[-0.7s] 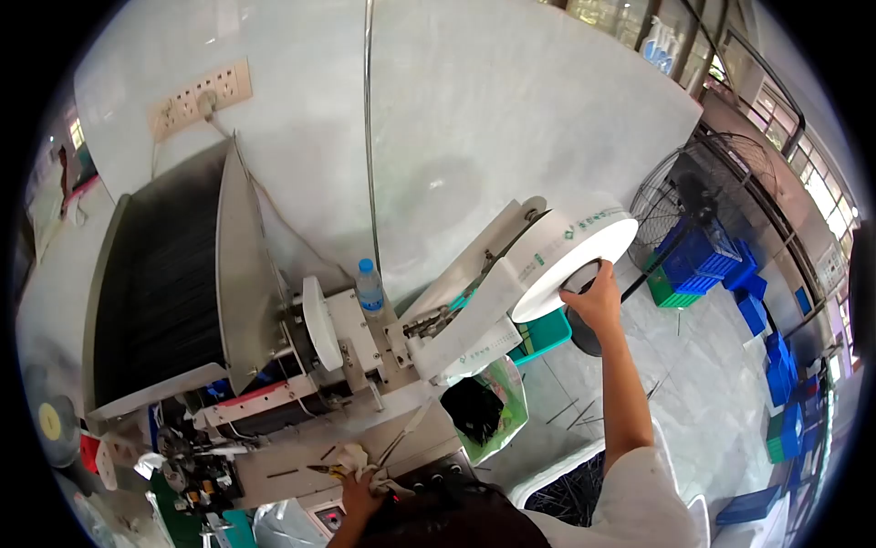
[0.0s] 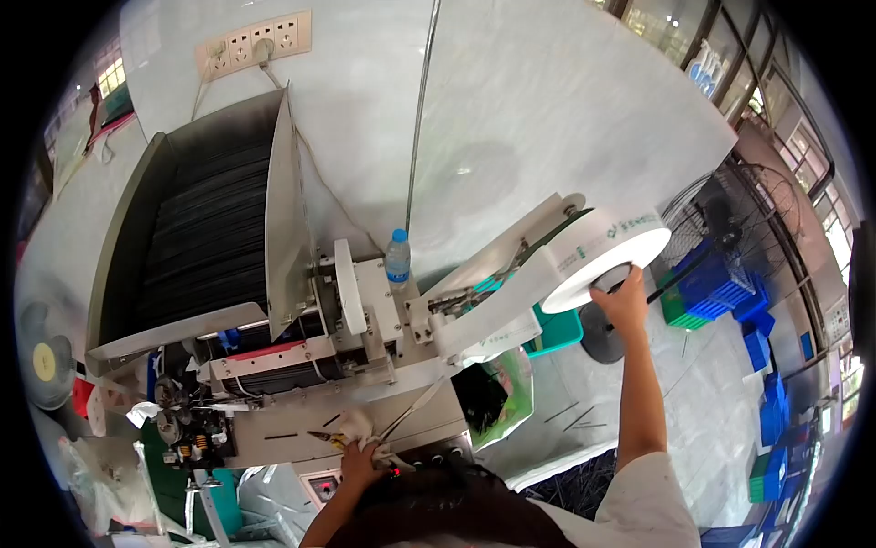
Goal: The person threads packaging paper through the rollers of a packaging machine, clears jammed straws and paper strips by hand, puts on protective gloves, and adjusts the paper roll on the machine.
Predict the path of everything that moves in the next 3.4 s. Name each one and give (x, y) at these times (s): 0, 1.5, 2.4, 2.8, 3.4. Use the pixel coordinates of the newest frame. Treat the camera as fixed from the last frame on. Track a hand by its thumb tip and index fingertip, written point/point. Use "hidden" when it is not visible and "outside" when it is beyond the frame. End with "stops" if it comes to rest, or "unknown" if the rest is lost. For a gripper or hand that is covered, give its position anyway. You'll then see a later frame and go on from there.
white packaging paper roll with green print: (602, 260) (603, 253) (579, 267) (596, 260) (580, 279)
left hand: (388, 473)/(377, 443) (389, 473)/(375, 446) (395, 471)/(375, 445) (396, 484)/(380, 463) (400, 537)/(391, 532)
right hand: (596, 291)/(633, 266) (605, 286)/(615, 277) (605, 261)/(612, 210) (536, 317)/(524, 291) (584, 236)/(587, 215)

